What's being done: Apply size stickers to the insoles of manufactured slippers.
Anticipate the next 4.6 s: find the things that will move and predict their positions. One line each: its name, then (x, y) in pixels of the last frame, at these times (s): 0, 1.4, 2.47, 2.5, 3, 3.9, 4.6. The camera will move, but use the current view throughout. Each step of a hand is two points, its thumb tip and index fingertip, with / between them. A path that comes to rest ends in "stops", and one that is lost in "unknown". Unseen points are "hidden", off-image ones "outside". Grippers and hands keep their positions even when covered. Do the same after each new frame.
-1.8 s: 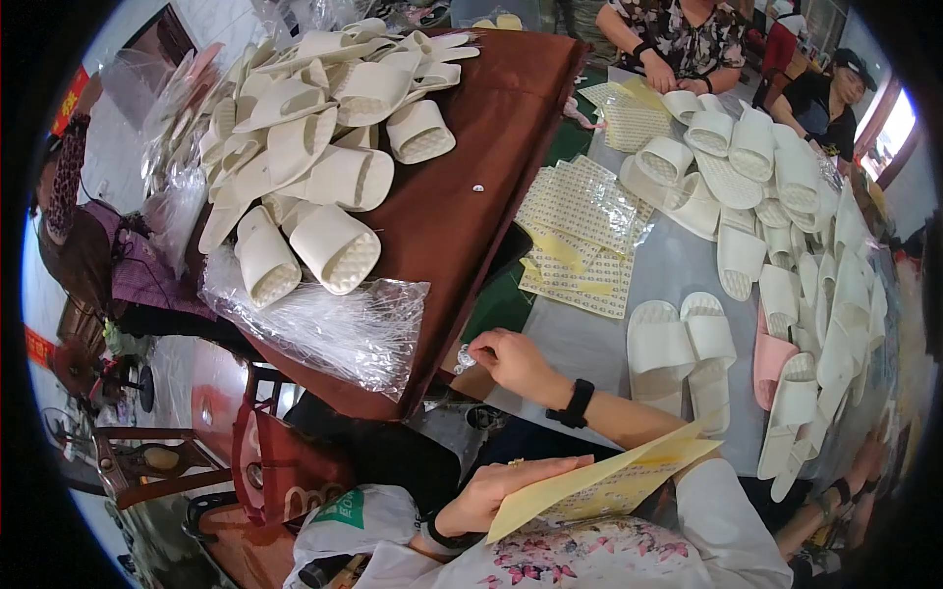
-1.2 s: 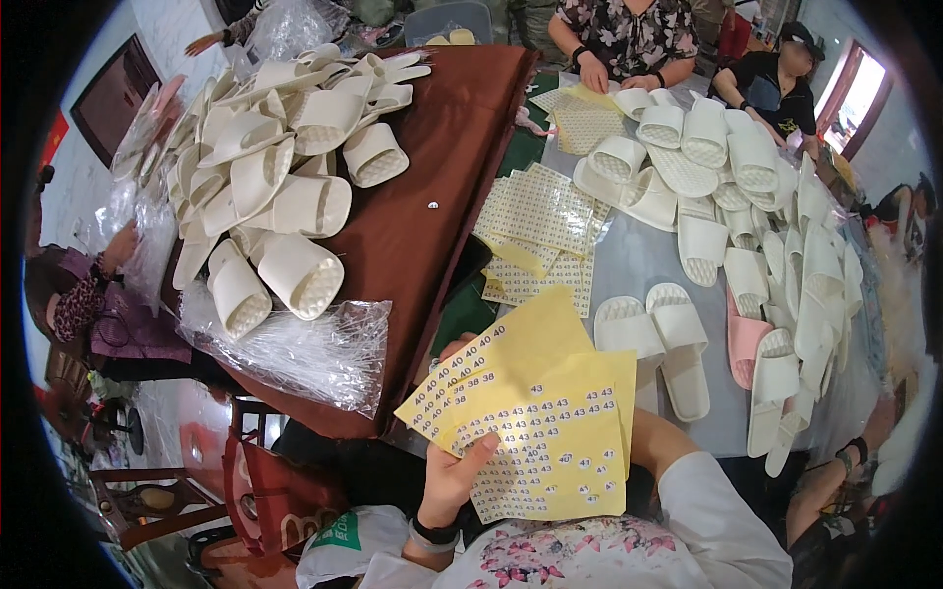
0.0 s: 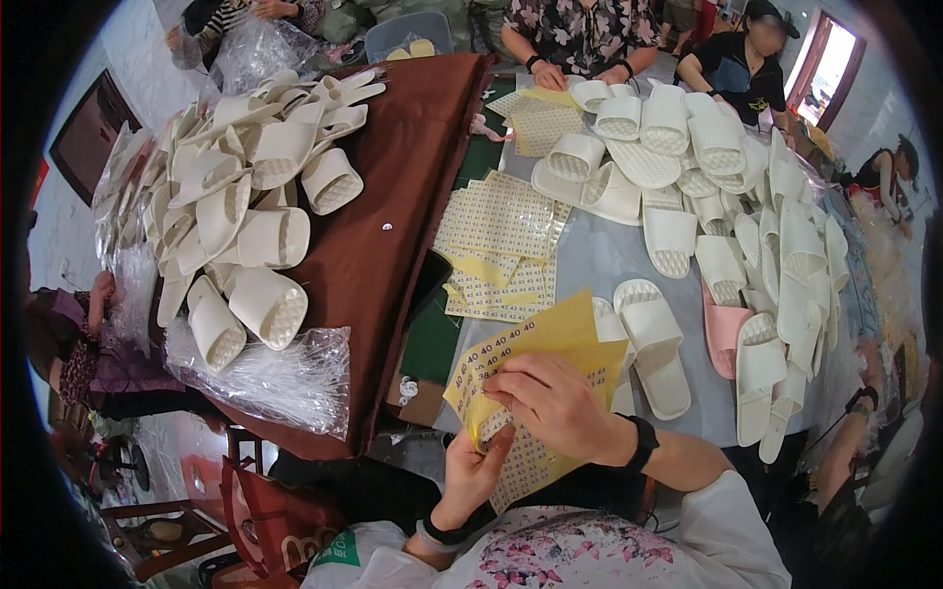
yellow size sticker sheets: (538, 405) (491, 397) (461, 389) (462, 390) (432, 386) (469, 316) (460, 372)
pair of white slippers: (637, 346) (637, 346) (637, 346) (637, 346) (637, 346) (773, 297) (802, 229)
left hand: (510, 433)/(506, 415) (474, 429)/(461, 407) (430, 422)/(419, 399) (430, 419)/(419, 399) (398, 417)/(383, 398) (438, 383)/(421, 354) (429, 421)/(410, 395)
right hand: (504, 396)/(496, 386) (628, 354)/(638, 342) (658, 383)/(661, 378) (658, 383)/(660, 378) (666, 368)/(666, 362) (765, 308)/(764, 298) (811, 216)/(809, 230)

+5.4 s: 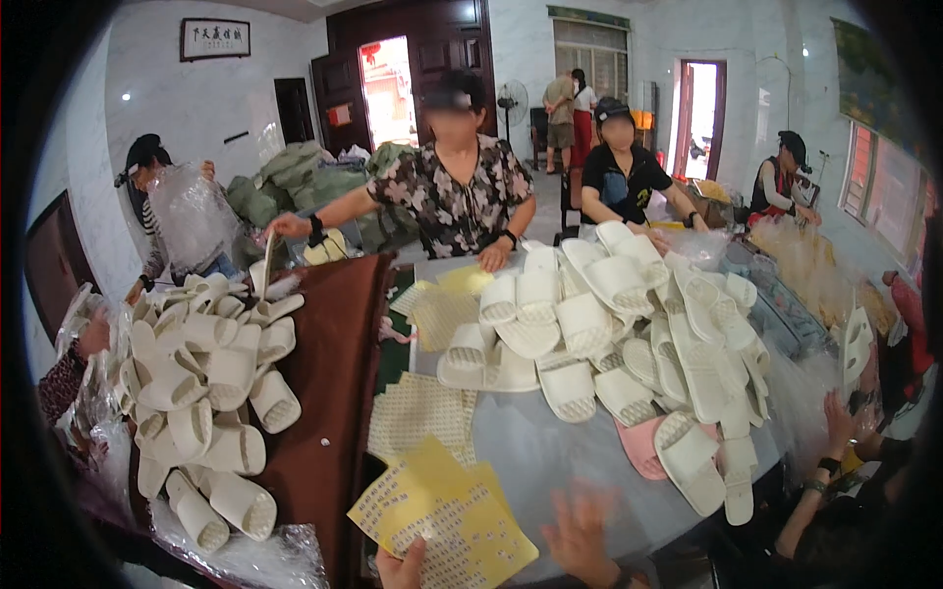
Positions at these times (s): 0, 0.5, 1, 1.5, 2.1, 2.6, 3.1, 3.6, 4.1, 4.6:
yellow size sticker sheets: (439, 523) (434, 546) (448, 543) (446, 554) outside outside outside (369, 569) (403, 568) (457, 566)
pair of white slippers: (228, 449) (228, 449) (228, 449) (228, 449) (219, 457) (176, 392) (297, 363) (516, 536) (580, 523) (556, 517)
small round size sticker: hidden hidden hidden hidden hidden hidden hidden (524, 540) (595, 537) (585, 530)
left hand: (419, 545)/(410, 527) (417, 574)/(401, 558) (423, 566)/(420, 550) (420, 576)/(418, 561) outside outside outside outside/(348, 577) outside/(367, 572) (426, 586)/(413, 567)
right hand: (544, 531)/(562, 497) (538, 568)/(548, 531) (540, 569)/(550, 537) (548, 552)/(556, 528) (237, 442)/(247, 446) (216, 381)/(214, 387) (374, 295)/(369, 307) (597, 412)/(590, 427) (636, 473)/(645, 485) (578, 462)/(581, 457)

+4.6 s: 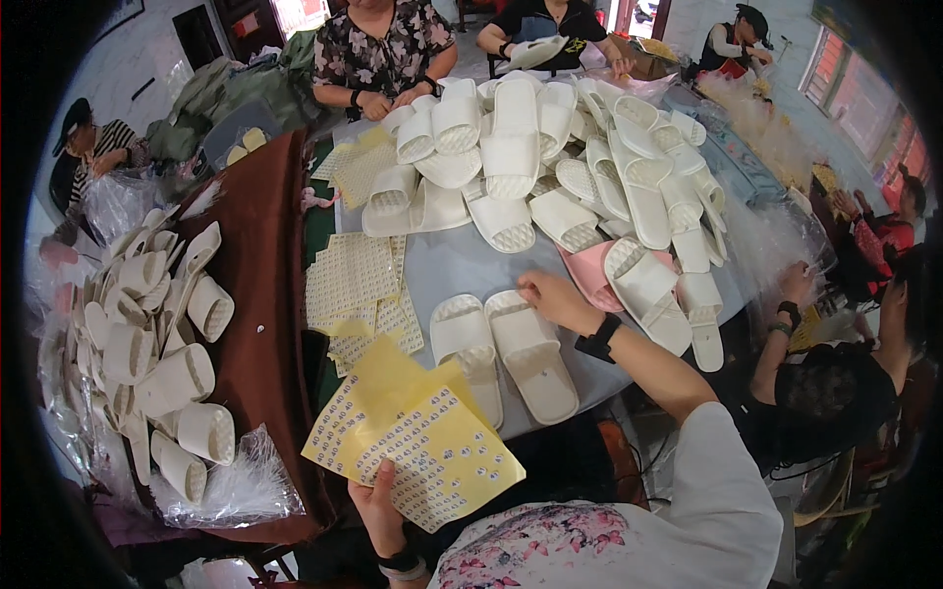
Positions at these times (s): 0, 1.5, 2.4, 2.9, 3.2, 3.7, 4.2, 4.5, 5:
yellow size sticker sheets: (413, 434) (444, 406) (456, 400) (482, 398) (507, 391) (477, 401) (470, 400) (467, 404) (476, 404)
pair of white slippers: (501, 356) (480, 314) stops
small round size sticker: (542, 374) hidden hidden hidden hidden (449, 418) (436, 418) (434, 418) (454, 422)
left hand: (386, 465)/(370, 446) (418, 432)/(414, 422) (432, 430)/(428, 418) (469, 424)/(463, 409) (491, 438)/(486, 411) (472, 438)/(470, 425) (461, 435)/(457, 420) (457, 436)/(451, 419) (468, 444)/(465, 424)
right hand: (521, 297)/(524, 291) (544, 373)/(548, 367) (551, 374)/(555, 373) (516, 405)/(515, 394) (492, 410)/(487, 394) (510, 383)/(510, 371) (515, 376)/(514, 361) (521, 375)/(517, 362) (471, 407)/(469, 396)

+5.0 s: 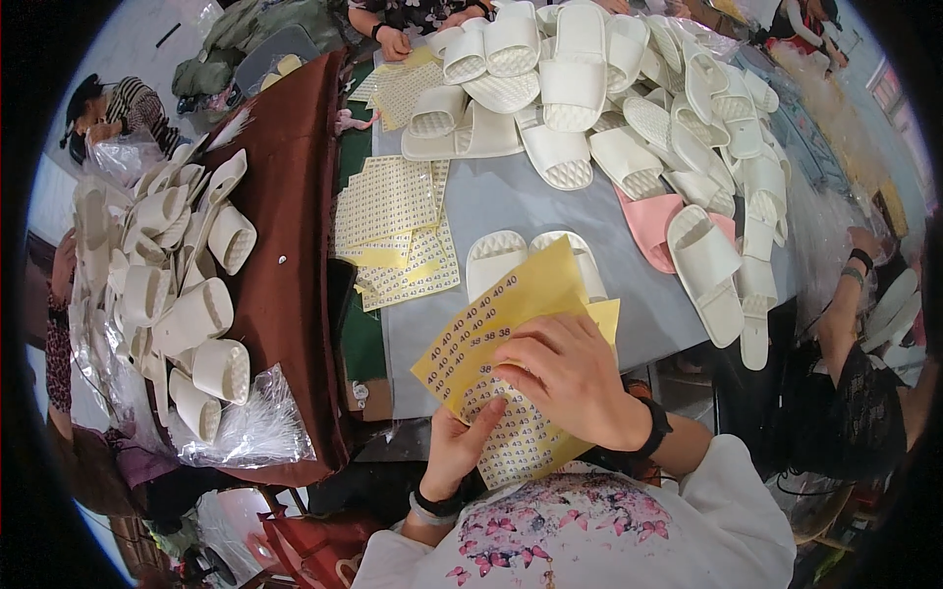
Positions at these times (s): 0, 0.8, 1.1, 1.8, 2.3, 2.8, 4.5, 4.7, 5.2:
yellow size sticker sheets: (513, 361) (529, 369) (384, 378) (392, 385) (380, 386) (440, 370) (383, 393) (341, 443) (324, 452)
pair of white slippers: (523, 262) (523, 262) (523, 262) (523, 262) (523, 262) (528, 288) (510, 170) stops
left hand: (497, 404)/(497, 381) (495, 408)/(492, 380) (362, 415)/(347, 392) (362, 422)/(346, 398) (351, 426)/(333, 399) (400, 413)/(393, 380) (367, 430)/(367, 411) (337, 469)/(329, 452) (324, 480)/(317, 466)
right hand: (507, 369)/(507, 358) (531, 370)/(535, 360) (622, 331)/(628, 324) (587, 345)/(588, 338) (611, 343)/(611, 338) (508, 308)/(526, 302) (544, 75)/(513, 24) (214, 355)/(179, 332) (206, 397)/(184, 370)

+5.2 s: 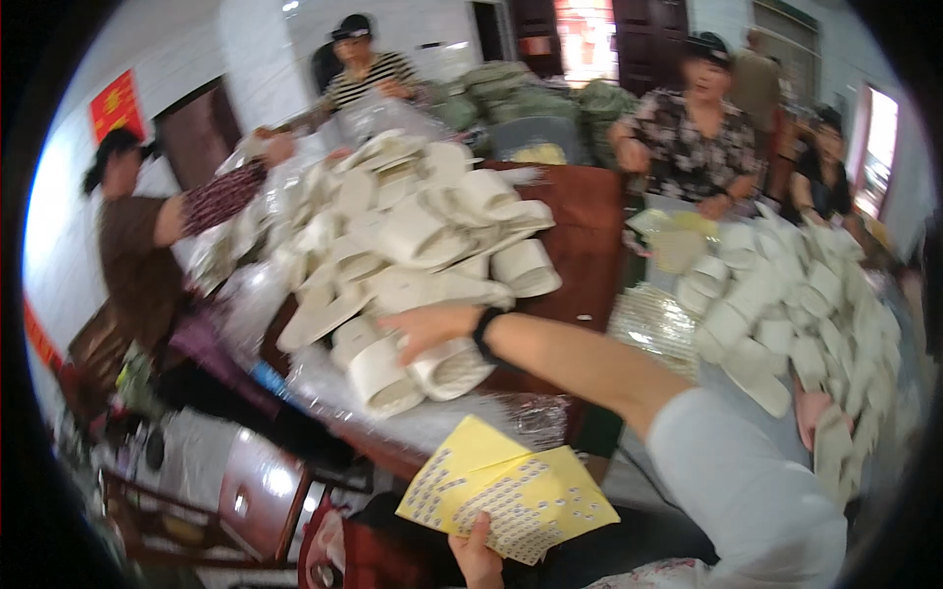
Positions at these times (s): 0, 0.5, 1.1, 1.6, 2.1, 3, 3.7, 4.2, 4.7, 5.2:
yellow size sticker sheets: (504, 493) (499, 475) (561, 449) (659, 466) (669, 480) (663, 473) (838, 429) (861, 430) (844, 430) (743, 465)
pair of white slippers: (408, 364) (394, 365) (734, 374) (730, 462) (737, 450) (754, 419) stops
left hand: (485, 518)/(479, 502) (468, 515)/(463, 502) (572, 498)/(565, 478) (638, 486)/(637, 473) (652, 483)/(645, 469) (639, 471)/(632, 455) (826, 419)/(825, 407) (852, 414)/(851, 415) (831, 415)/(828, 414) (723, 462)/(719, 456)
right hand: (403, 372)/(382, 331) (365, 366)/(365, 340) (774, 356)/(752, 365) (750, 451)/(738, 452) (741, 493)/(767, 468) (754, 490)/(755, 489) (740, 490)/(744, 475) (730, 475)/(730, 459) (756, 480)/(758, 464) (843, 439)/(841, 439)

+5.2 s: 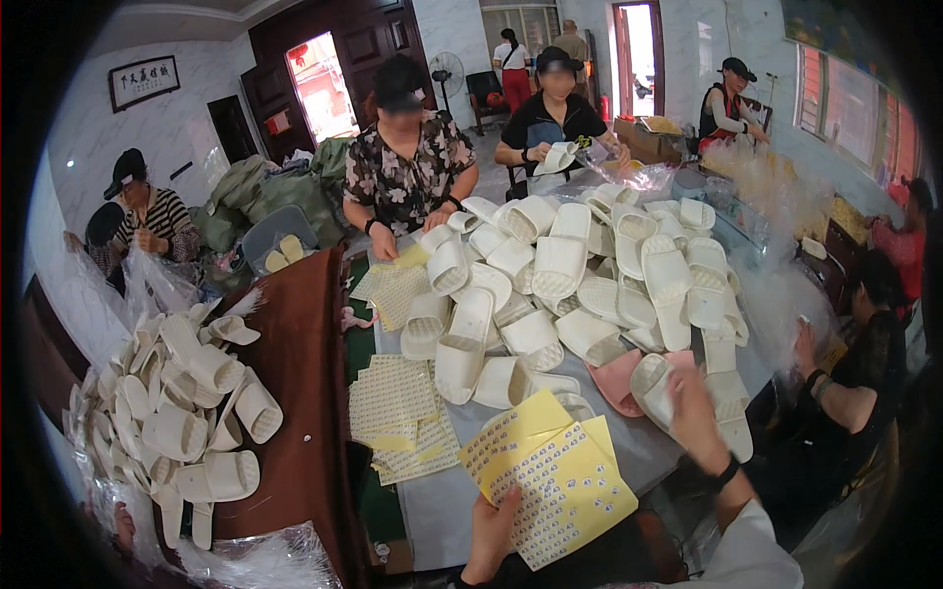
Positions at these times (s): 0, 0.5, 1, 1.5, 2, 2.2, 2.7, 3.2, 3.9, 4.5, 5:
yellow size sticker sheets: (548, 479) (526, 474) (527, 477) (523, 487) (540, 494) (541, 495) (524, 504) (426, 521) (497, 508) (502, 506) (506, 503)
small round size sticker: hidden hidden hidden hidden hidden hidden (492, 492) (475, 499) (451, 509) (450, 491) (458, 496)
left hand: (516, 490)/(515, 482) (498, 490)/(490, 478) (506, 500)/(503, 493) (505, 507)/(503, 501) (520, 511)/(519, 503) (520, 514)/(516, 497) (512, 519)/(507, 503) (398, 537)/(395, 521) (475, 538)/(466, 516) (463, 532)/(461, 517) (487, 542)/(482, 521)
right hand: (675, 387)/(674, 386) (632, 315)/(636, 302) (597, 487)/(603, 480) (571, 477)/(574, 469) (523, 486)/(526, 478) (512, 487)/(514, 478) (526, 477)/(528, 467) (582, 498)/(583, 457) (594, 473)/(588, 461) (572, 454)/(569, 455) (573, 448)/(574, 450)

